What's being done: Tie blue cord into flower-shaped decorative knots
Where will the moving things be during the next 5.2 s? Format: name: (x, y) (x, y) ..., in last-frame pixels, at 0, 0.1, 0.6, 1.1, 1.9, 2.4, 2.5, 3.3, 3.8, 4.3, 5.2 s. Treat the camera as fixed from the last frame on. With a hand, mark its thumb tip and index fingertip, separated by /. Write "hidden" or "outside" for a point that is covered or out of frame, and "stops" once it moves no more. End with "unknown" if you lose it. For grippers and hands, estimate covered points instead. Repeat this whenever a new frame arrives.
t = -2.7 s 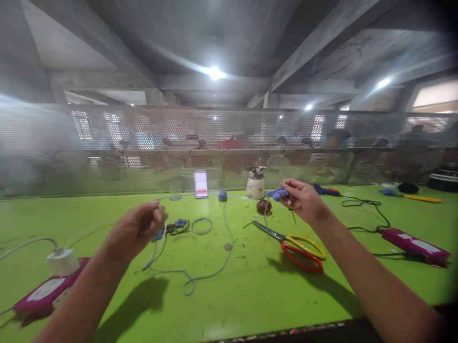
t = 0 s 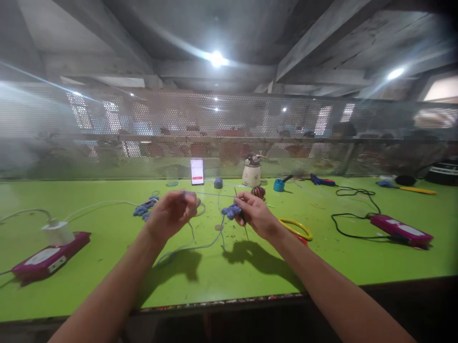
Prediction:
blue yarn flower with trailing cord: (231, 211) (227, 217) (224, 222) (219, 224) (217, 224) stops
thin crochet hook: (241, 213) (239, 217) (236, 220) (233, 220) stops
left hand: (190, 190)/(197, 202) (191, 190)/(203, 187) (201, 197)/(200, 209) (229, 216)/(222, 193) (221, 223)/(211, 198) (220, 227)/(211, 197) (219, 226)/(211, 198) (219, 228)/(211, 199) (217, 226)/(214, 202) stops
right hand: (234, 200)/(236, 204) (230, 204)/(233, 209) (225, 209)/(229, 213) (218, 212)/(223, 216) (221, 223)/(215, 216) (221, 222)/(214, 214) (222, 221)/(215, 214) (223, 223)/(217, 215) (224, 221)/(218, 213) (230, 226)/(219, 221) (233, 223)/(220, 218)

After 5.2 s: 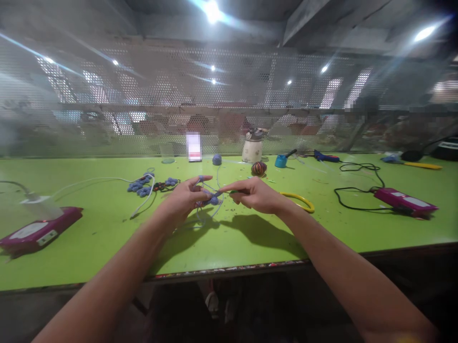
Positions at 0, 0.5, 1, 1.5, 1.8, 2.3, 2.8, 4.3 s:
blue yarn flower with trailing cord: (214, 200) (216, 201) (214, 203) (213, 204) (214, 204) (213, 192) (212, 190) (213, 196)
left hand: (215, 197)/(213, 178) (216, 200)/(210, 175) (215, 200)/(216, 180) (215, 201)/(215, 182) (215, 200)/(214, 182) (219, 194)/(219, 173) (215, 188)/(207, 168) (214, 195)/(212, 169)
right hand: (233, 196)/(219, 192) (232, 198)/(219, 192) (237, 201)/(221, 200) (235, 200)/(220, 201) (236, 200)/(218, 201) (223, 197)/(214, 191) stops

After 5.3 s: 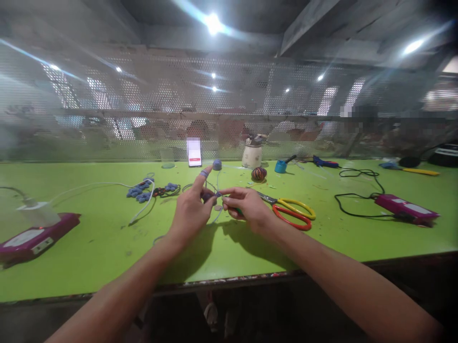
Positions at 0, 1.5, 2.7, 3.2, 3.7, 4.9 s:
thin crochet hook: (230, 205) (235, 193) (232, 193) (231, 191) (232, 196) (232, 189)
left hand: (217, 197)/(211, 167) (211, 194)/(206, 169) (223, 202)/(217, 172) (217, 195)/(212, 178) (221, 201)/(219, 178) (219, 197)/(201, 165)
right hand: (221, 199)/(218, 195) (234, 194)/(224, 192) (227, 199)/(215, 184) (228, 198)/(220, 185) (228, 202)/(219, 194) (230, 196)/(223, 185)

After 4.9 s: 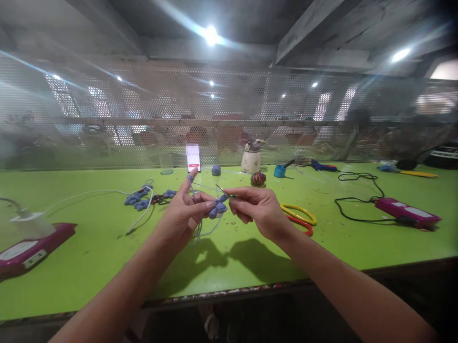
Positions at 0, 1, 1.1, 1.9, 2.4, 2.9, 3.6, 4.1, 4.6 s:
blue yarn flower with trailing cord: (218, 208) (212, 213) (212, 213) (215, 205) (217, 199) (205, 206) (211, 207) (213, 212) (213, 208)
thin crochet hook: (231, 196) (233, 208) (233, 208) (228, 203) (227, 201) (218, 202) (229, 202) (228, 208) (225, 201)
left hand: (218, 204)/(200, 172) (213, 205)/(209, 176) (214, 205)/(209, 177) (220, 204)/(209, 175) (219, 196)/(195, 170) (208, 200)/(200, 174) (216, 203)/(217, 187) (219, 211)/(224, 191) (216, 201)/(213, 181)
right hand: (230, 203)/(222, 192) (239, 209)/(218, 208) (239, 209)/(218, 208) (237, 207)/(217, 203) (222, 203)/(217, 196) (237, 207)/(214, 201) (228, 210)/(216, 198) (223, 216)/(214, 206) (224, 205)/(218, 195)

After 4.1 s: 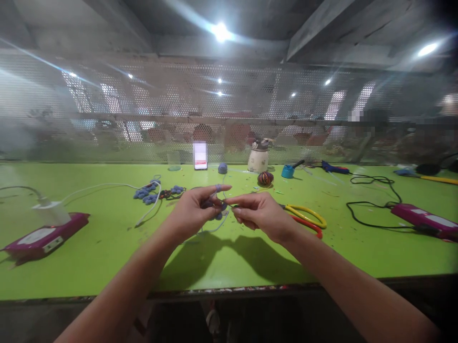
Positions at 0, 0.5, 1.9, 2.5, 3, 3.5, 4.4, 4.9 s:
thin crochet hook: (235, 206) (233, 199) (244, 201) (238, 200) (239, 198) (237, 201) (235, 204) (237, 200)
left hand: (226, 209)/(232, 188) (224, 198)/(221, 178) (217, 199)/(210, 199) (228, 204)/(210, 163) (226, 201)/(207, 169) (223, 200)/(209, 172) (229, 210)/(219, 172) (231, 200)/(217, 174)
right hand: (230, 214)/(221, 203) (232, 203)/(226, 192) (240, 207)/(231, 200) (234, 203)/(224, 185) (234, 202)/(227, 191) (232, 204)/(225, 193) (227, 210)/(222, 203) (232, 200)/(227, 189)

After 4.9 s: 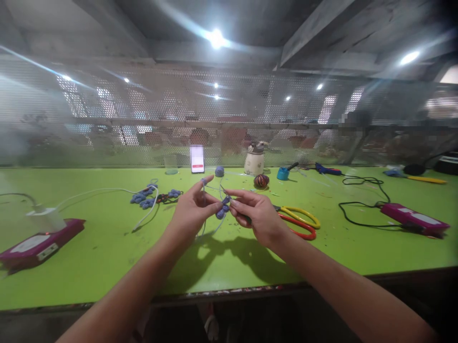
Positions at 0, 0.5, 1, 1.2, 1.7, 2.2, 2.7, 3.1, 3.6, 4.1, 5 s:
blue yarn flower with trailing cord: (223, 209) (215, 211) (214, 211) (214, 213) (215, 214) (219, 211) (218, 202) (213, 208) (212, 211) (215, 211) (217, 211)
thin crochet hook: (234, 202) (231, 204) (233, 206) (234, 208) (230, 209) (228, 208) (233, 214) (223, 204) (230, 207) stops
left hand: (227, 203)/(214, 177) (217, 206)/(219, 188) (215, 207)/(219, 189) (216, 208)/(219, 192) (218, 208)/(220, 195) (220, 209)/(221, 189) (221, 200)/(213, 179) (214, 204)/(213, 187) (213, 208)/(207, 201) (221, 203)/(210, 175) (221, 207)/(219, 186)
right hand: (229, 202)/(223, 192) (229, 210)/(219, 200) (234, 209)/(220, 206) (236, 209)/(221, 208) (239, 212)/(221, 209) (237, 211)/(220, 206) (223, 208)/(217, 199) (238, 210)/(219, 200) (230, 215)/(216, 205) (228, 213)/(218, 202) (230, 212)/(220, 201)

